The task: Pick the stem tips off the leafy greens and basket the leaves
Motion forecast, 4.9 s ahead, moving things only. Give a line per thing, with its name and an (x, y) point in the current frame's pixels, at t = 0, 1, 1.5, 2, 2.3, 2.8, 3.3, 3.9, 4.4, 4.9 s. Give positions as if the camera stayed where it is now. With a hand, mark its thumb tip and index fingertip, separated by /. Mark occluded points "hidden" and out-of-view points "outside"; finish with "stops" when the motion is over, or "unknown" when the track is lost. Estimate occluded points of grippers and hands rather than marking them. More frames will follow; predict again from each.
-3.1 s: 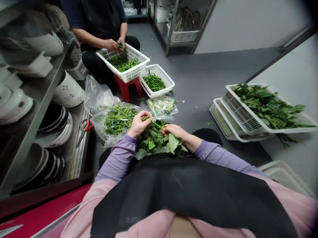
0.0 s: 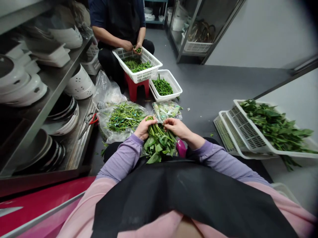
bunch of leafy greens: (158, 140) (155, 142) (156, 140) (155, 142) (153, 143) (154, 140) (152, 142) (155, 143) stops
handful of leafy sprigs: hidden hidden hidden hidden hidden hidden (179, 136) (171, 136) hidden hidden
left hand: (157, 122)/(155, 121) (159, 123)/(158, 124) (155, 119)/(153, 119) (155, 121)/(155, 120) (154, 123)/(155, 121) (153, 118)/(153, 117) (155, 120)/(155, 121) (157, 123)/(159, 122) (161, 127)/(160, 126) (162, 126)/(164, 123)
right hand: (165, 126)/(163, 125) (161, 130)/(160, 132) (169, 120)/(171, 125) (156, 121)/(159, 124) (157, 104)/(158, 105) (156, 127)/(157, 126) (161, 127)/(161, 131) (163, 124)/(163, 128) (165, 118)/(163, 121) (167, 118)/(165, 121)

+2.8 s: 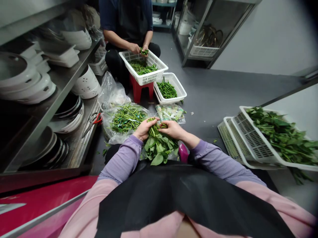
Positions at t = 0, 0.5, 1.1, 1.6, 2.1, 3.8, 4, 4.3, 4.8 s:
bunch of leafy greens: (157, 144) (155, 146) (158, 147) (157, 149) (158, 149) (161, 142) (162, 143) (159, 143) (140, 131)
handful of leafy sprigs: hidden (183, 141) (175, 141) hidden hidden (180, 133) (179, 133) (177, 135) (173, 137)
left hand: (158, 122)/(158, 120) (159, 124)/(159, 125) (161, 127)/(163, 126) (165, 131)/(164, 130) (166, 131)/(169, 127) (160, 122)/(157, 123) (161, 124)/(159, 125) (156, 121)/(153, 122) (134, 114)/(131, 113)
right hand: (160, 131)/(161, 130) (166, 132)/(165, 135) (168, 129)/(167, 132) (170, 123)/(167, 125) (172, 122)/(170, 125) (190, 122)/(187, 123) (173, 129)/(170, 127) (173, 120)/(171, 123) (169, 128)/(169, 128)

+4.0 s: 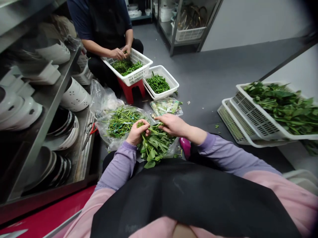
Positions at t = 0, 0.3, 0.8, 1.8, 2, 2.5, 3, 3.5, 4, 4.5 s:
bunch of leafy greens: (153, 144) (151, 144) (133, 134) (147, 138) (140, 134) (150, 146) (148, 145) (133, 129) (120, 136) (149, 143)
handful of leafy sprigs: (170, 130) (168, 132) (165, 135) (166, 142) (167, 133) (175, 147) (179, 143) (165, 139) (176, 139) (157, 139)
left hand: (149, 125)/(147, 126) (144, 123)/(142, 124) (123, 119)/(120, 118) (143, 118)/(140, 122) (134, 117)/(131, 120) (153, 126)/(152, 127) (151, 126)/(149, 128) (157, 133)/(155, 133) (126, 117)/(121, 118) (145, 117)/(147, 124)
right hand: (162, 128)/(159, 126) (162, 117)/(161, 120) (158, 127)/(159, 126) (159, 124)/(160, 125) (174, 112)/(175, 114) (157, 133)/(156, 134) (164, 134)/(163, 138) (162, 126)/(167, 130) (169, 131)/(169, 132) (147, 132)/(149, 130)

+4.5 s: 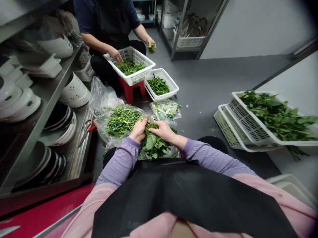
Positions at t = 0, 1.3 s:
handful of leafy sprigs: (158, 138) (174, 143)
left hand: (148, 114)/(149, 122) (155, 123)/(153, 124)
right hand: (148, 130)/(150, 128) (159, 131)/(159, 133)

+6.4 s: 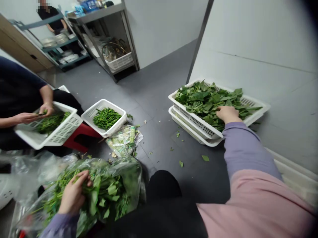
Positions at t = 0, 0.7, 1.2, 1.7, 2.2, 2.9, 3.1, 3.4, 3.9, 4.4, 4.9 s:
bunch of leafy greens: (102, 195) outside outside outside outside outside outside outside outside outside outside
handful of leafy sprigs: hidden hidden hidden hidden (67, 231) outside outside outside outside outside outside
left hand: (91, 169)/(89, 171) outside outside outside outside outside/(46, 235) outside outside outside outside outside/(26, 228)
right hand: (217, 112)/(218, 111) outside outside/(54, 222) outside/(49, 231) (55, 220)/(61, 212) outside/(64, 231) outside/(61, 235) outside outside (52, 230)/(55, 235) outside/(67, 225)

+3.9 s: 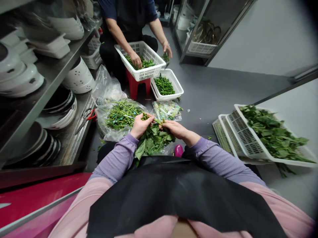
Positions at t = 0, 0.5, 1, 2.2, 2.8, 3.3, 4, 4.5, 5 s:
bunch of leafy greens: (148, 140) (149, 136) (137, 135) (149, 139) (147, 142) (147, 141) (129, 127) (148, 142) (147, 140)
handful of leafy sprigs: (165, 134) (160, 132) (172, 130) (170, 130) (173, 138) (175, 140) (176, 136) (165, 140) (170, 135)
left hand: (155, 117)/(153, 118) (157, 123)/(155, 121) (135, 107)/(137, 109) (151, 113)/(153, 113) (160, 120)/(159, 122) (160, 123)/(158, 125) (132, 108)/(130, 108) (155, 117)/(160, 116) (151, 118)/(151, 117)
right hand: (162, 126)/(161, 129) (158, 119)/(160, 123) (165, 124)/(165, 124) (162, 117)/(160, 118) (160, 127)/(160, 130) (160, 128)/(162, 132) (160, 123)/(161, 125) (152, 125)/(152, 124) (165, 116)/(165, 117)

